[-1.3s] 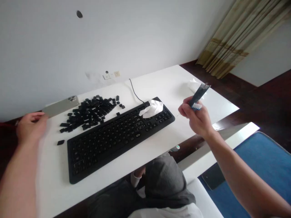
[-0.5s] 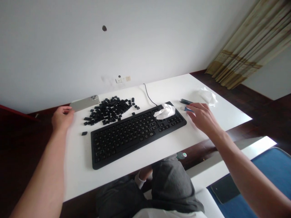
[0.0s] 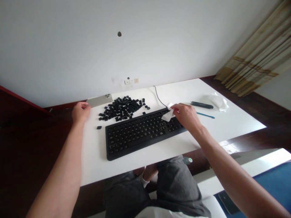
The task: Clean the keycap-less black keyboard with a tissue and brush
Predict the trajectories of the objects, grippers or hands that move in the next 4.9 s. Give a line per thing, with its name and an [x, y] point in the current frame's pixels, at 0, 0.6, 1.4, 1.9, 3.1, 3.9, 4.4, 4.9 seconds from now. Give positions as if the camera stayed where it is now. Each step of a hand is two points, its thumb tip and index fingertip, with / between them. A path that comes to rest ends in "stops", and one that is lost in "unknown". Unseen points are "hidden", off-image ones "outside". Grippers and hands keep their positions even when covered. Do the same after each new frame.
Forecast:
crumpled white tissue: [169, 113] [170, 107] [158, 111] [147, 115] [106, 155] [135, 146] [152, 141] [181, 128]
right hand: [175, 110]/[170, 109] [167, 105]/[164, 104] [159, 111]/[157, 113] [150, 113]/[146, 115] [107, 152]/[102, 159] unknown

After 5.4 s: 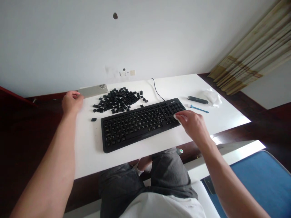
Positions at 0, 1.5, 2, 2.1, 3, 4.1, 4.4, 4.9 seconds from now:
crumpled white tissue: [177, 117] [188, 111] [169, 87] [173, 85] [163, 108] [140, 134] [130, 130] [161, 114]
right hand: [177, 115]/[174, 116] [189, 109]/[184, 110] [167, 88]/[164, 87] [170, 85]/[167, 83] [159, 109]/[160, 111] [142, 137]/[142, 139] [134, 131]/[131, 132] [160, 116]/[157, 114]

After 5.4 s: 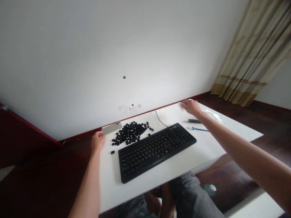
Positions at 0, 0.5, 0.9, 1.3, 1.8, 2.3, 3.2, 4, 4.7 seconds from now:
crumpled white tissue: [181, 106] [184, 99] [173, 120] [169, 126] [177, 136] [180, 140] [172, 121] stops
right hand: [181, 105]/[181, 105] [169, 108]/[168, 104] [173, 121]/[172, 121] [170, 129]/[168, 131] [179, 137]/[178, 140] [180, 141]/[179, 144] [170, 125]/[170, 126] [172, 126]/[173, 127] [170, 132]/[171, 135]

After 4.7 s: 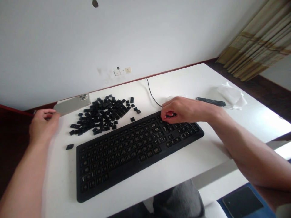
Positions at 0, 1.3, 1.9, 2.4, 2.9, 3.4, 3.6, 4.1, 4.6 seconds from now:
crumpled white tissue: [170, 99] [170, 99] [159, 110] [156, 120] stops
small blue brush: [209, 115] [209, 115] [209, 115] [209, 115] [209, 115] [209, 118] [211, 111] [169, 114] [166, 119]
left hand: [61, 115]/[56, 111] [60, 115]/[57, 112] [60, 115]/[57, 112] [60, 115]/[56, 111] [61, 115]/[57, 111] [53, 111]/[51, 106] [54, 106]/[55, 100] [50, 112]/[52, 108] [56, 112]/[57, 107]
right hand: [166, 120]/[167, 123] [181, 94]/[179, 89] [170, 111]/[162, 107] [176, 132]/[159, 126] [180, 105]/[180, 106] [210, 120]/[207, 119] [201, 114]/[205, 114] [165, 113]/[163, 113] [166, 122]/[164, 121]

